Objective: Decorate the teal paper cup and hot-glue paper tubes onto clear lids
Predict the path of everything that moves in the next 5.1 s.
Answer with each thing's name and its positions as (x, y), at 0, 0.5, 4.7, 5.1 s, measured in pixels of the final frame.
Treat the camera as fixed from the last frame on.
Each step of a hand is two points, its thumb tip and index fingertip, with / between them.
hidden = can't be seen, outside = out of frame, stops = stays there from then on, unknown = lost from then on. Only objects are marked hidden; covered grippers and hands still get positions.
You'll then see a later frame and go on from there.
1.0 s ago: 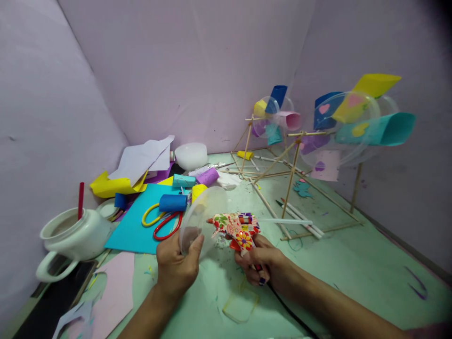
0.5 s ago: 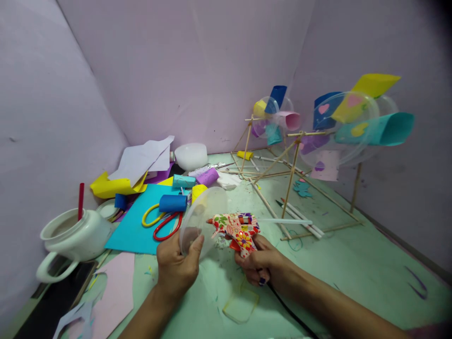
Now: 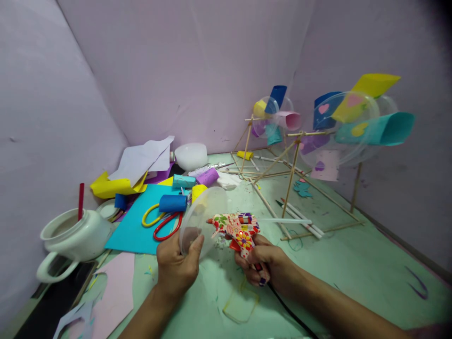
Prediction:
clear plastic lid: (203, 221) (203, 221) (190, 219) (187, 215)
left hand: (200, 235)/(200, 235) (200, 235)/(199, 234) (183, 221)/(182, 223) (184, 220)/(183, 220)
right hand: (250, 263)/(236, 247) (252, 259)/(238, 246) (224, 166)/(225, 160) (217, 140)/(216, 144)

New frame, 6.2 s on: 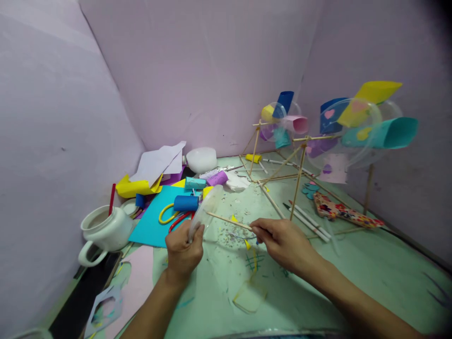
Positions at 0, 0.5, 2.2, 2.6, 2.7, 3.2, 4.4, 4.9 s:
clear plastic lid: (205, 214) (243, 236) hidden (201, 215) (202, 215) (210, 219) (215, 219) (215, 219)
floral hot glue gun: (339, 210) (339, 210) (330, 203) (329, 202) (344, 198) (300, 230) (300, 233) (350, 249)
wooden skewer: (237, 224) (225, 224) (249, 199) stops
teal paper cutout: (310, 190) (310, 190) (310, 190) (310, 190) (303, 193) (253, 214) (241, 223) (305, 185)
left hand: (201, 227)/(203, 235) (223, 250)/(233, 245) unknown
right hand: (253, 228)/(250, 237) (237, 234)/(244, 245) (339, 211)/(339, 212) (347, 218)/(337, 202) (355, 216)/(345, 199) (315, 254)/(309, 262) (315, 260)/(292, 250) unknown

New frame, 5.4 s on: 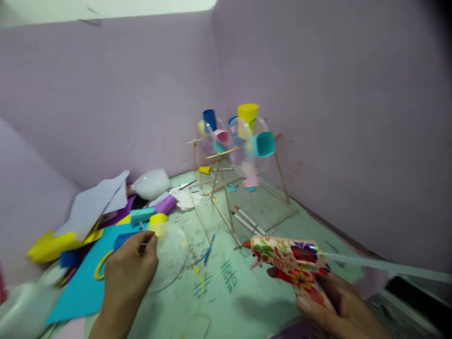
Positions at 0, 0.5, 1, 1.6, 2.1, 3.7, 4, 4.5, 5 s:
clear plastic lid: (164, 256) (164, 257) (156, 251) (160, 250) (161, 255) (171, 258) (155, 254) (160, 250) (159, 250)
floral hot glue gun: (291, 263) (177, 223) (187, 227) (187, 250) (180, 247) (205, 224) (203, 231) (186, 253) (182, 257)
left hand: (156, 242)/(158, 241) (129, 259)/(132, 279) (139, 263)/(140, 264) (141, 271)/(141, 266) (139, 279)/(147, 279) (137, 273)/(147, 262) (139, 269)/(140, 266) (145, 270)/(146, 266) (144, 274)/(147, 271)
right hand: (278, 294)/(264, 271) (172, 243)/(176, 229) (181, 246)/(182, 238) (184, 266)/(181, 253) (178, 265)/(181, 266) (188, 249)/(195, 241) (190, 250)/(197, 242) (185, 270)/(183, 268) (179, 275)/(172, 269)

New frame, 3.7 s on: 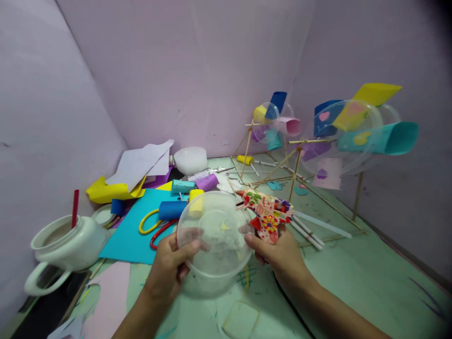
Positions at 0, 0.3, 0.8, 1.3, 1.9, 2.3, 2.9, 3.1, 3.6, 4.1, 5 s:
clear plastic lid: (215, 234) (198, 225) (202, 223) (202, 223) (204, 227) (202, 221) (199, 222) (200, 221) (204, 222) (204, 231) (200, 229)
floral hot glue gun: (266, 211) (258, 217) (237, 236) (236, 238) (231, 251) (235, 231) (240, 236) (238, 236) (236, 234) (231, 255) (235, 242)
left hand: (196, 239)/(198, 231) (193, 234)/(190, 232) (197, 238)/(195, 234) (197, 241)/(198, 239) (198, 243)/(198, 242) (193, 239)/(196, 241) (194, 236)/(193, 233) (195, 237)/(194, 234) (196, 241)/(198, 246) (195, 243)/(196, 243) (191, 240)/(192, 239)
right hand: (245, 232)/(247, 226) (245, 233)/(246, 227) (239, 251)/(231, 248) (235, 255)/(224, 245) (238, 255)/(225, 239) (237, 248)/(240, 265) (236, 251)/(231, 254) (235, 253)/(228, 252) (233, 254)/(239, 266) (242, 246)/(230, 236) (239, 255)/(228, 239)

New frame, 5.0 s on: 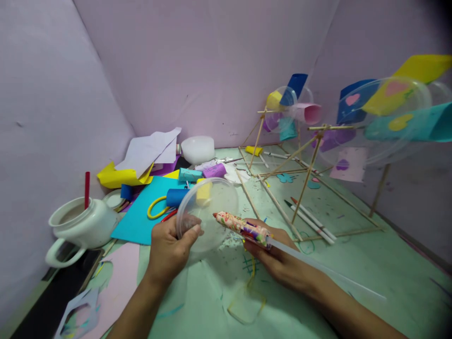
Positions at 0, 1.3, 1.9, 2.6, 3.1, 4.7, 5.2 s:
clear plastic lid: (208, 216) hidden (191, 204) (204, 210) (209, 210) hidden hidden
floral hot glue gun: (244, 230) (342, 198) (341, 208) (341, 208) (341, 208) (341, 208) (333, 200)
wooden skewer: (247, 194) (247, 194) (248, 190) (325, 202) (325, 219) (239, 217) (239, 217)
right hand: (247, 243)/(235, 227) (349, 201)/(342, 201) (244, 193)/(245, 191) (285, 204)/(285, 203) (273, 216)/(276, 213) (283, 211)/(268, 197) (326, 211)/(347, 222)

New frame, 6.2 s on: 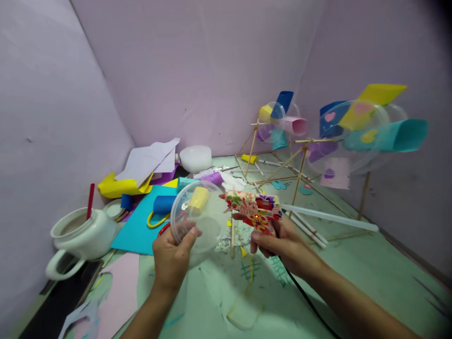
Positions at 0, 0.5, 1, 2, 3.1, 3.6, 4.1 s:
clear plastic lid: (199, 217) (205, 218) (208, 218) (181, 207) (221, 230) (222, 232) (219, 230)
floral hot glue gun: (254, 210) (241, 225) (240, 225) (243, 220) (275, 206) (274, 211) (274, 209)
left hand: (196, 228)/(194, 225) (201, 231)/(200, 228) (204, 234)/(204, 233) (183, 222)/(181, 220) (208, 232)/(199, 212) (206, 234)/(199, 215) (200, 231)/(192, 217)
right hand: (251, 236)/(240, 217) (242, 240)/(231, 226) (242, 239)/(239, 244) (247, 235)/(235, 241) (253, 232)/(255, 231) (252, 243)/(255, 239) (251, 236)/(252, 233)

